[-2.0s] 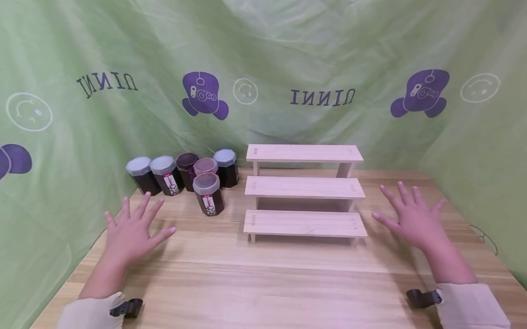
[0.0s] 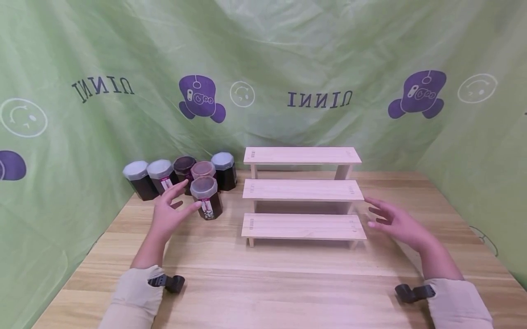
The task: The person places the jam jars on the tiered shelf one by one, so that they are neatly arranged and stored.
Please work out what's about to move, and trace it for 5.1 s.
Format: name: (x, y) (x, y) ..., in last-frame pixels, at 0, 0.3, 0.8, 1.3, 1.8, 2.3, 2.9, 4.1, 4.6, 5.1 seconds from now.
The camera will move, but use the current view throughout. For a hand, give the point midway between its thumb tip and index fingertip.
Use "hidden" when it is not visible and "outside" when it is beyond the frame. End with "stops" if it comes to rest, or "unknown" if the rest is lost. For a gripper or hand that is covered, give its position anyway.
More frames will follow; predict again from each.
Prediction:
dark jam jar with white and pink label: (207, 198) (207, 198) (207, 198) (207, 198) (209, 200) (211, 198) (215, 194) (227, 192) (230, 190) (242, 185)
left hand: (191, 192) (194, 190) (200, 189) (202, 189) (204, 190) (206, 188) (208, 184) (223, 180) (226, 177) (239, 172)
right hand: (368, 211) (368, 217) (364, 224) (362, 228) stops

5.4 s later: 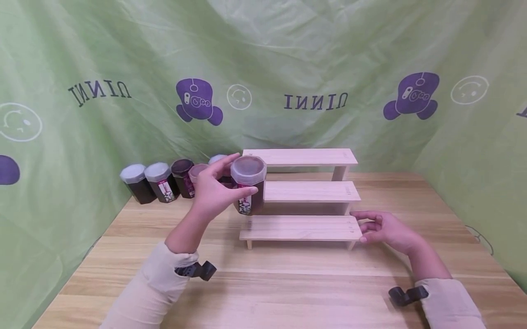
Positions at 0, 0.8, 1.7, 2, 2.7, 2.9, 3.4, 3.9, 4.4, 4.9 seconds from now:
dark jam jar with white and pink label: (249, 186) (275, 176) (310, 162) (323, 157) (331, 144) (332, 142) (335, 137) stops
left hand: (246, 172) (275, 162) (312, 147) (324, 140) (332, 128) (333, 126) (336, 122) (334, 122) (327, 125) (319, 133)

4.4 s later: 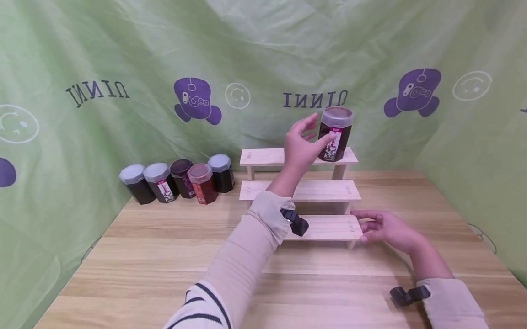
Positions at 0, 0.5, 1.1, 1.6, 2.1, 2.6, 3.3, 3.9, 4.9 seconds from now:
left hand: (327, 123) (319, 131) (307, 141) (293, 152) (281, 162) (269, 168) (238, 175) (215, 178) (198, 179)

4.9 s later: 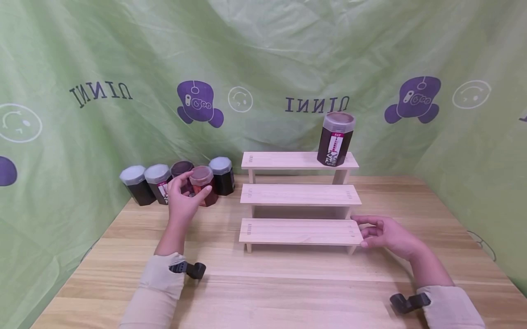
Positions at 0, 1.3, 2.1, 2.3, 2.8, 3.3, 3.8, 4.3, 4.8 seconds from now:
red jam jar: (203, 186) (206, 189) (208, 196) (208, 197) (210, 197) (211, 193) (213, 190) (215, 186) (221, 181)
left hand: (200, 180) (204, 182) (204, 185) (205, 186) (208, 186) (207, 182) (210, 178) (212, 172) (217, 165)

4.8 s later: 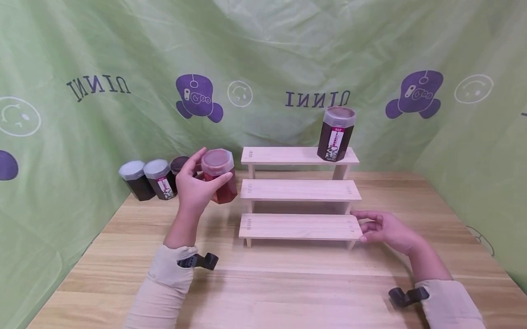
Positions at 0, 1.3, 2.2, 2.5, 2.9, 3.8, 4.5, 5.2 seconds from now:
red jam jar: (220, 176) (240, 161) (257, 140) (262, 138) (266, 135) stops
left hand: (217, 161) (238, 143) (257, 121) (262, 118) (265, 115) (261, 122) (258, 138) (245, 151)

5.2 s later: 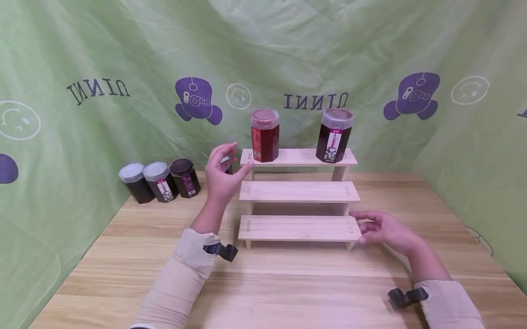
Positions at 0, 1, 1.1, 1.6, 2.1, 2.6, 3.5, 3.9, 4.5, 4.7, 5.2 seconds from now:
left hand: (244, 153) (221, 170) (220, 171) (214, 177) (212, 179) (213, 175) (215, 167) (217, 164) (218, 164) (218, 165) (216, 170)

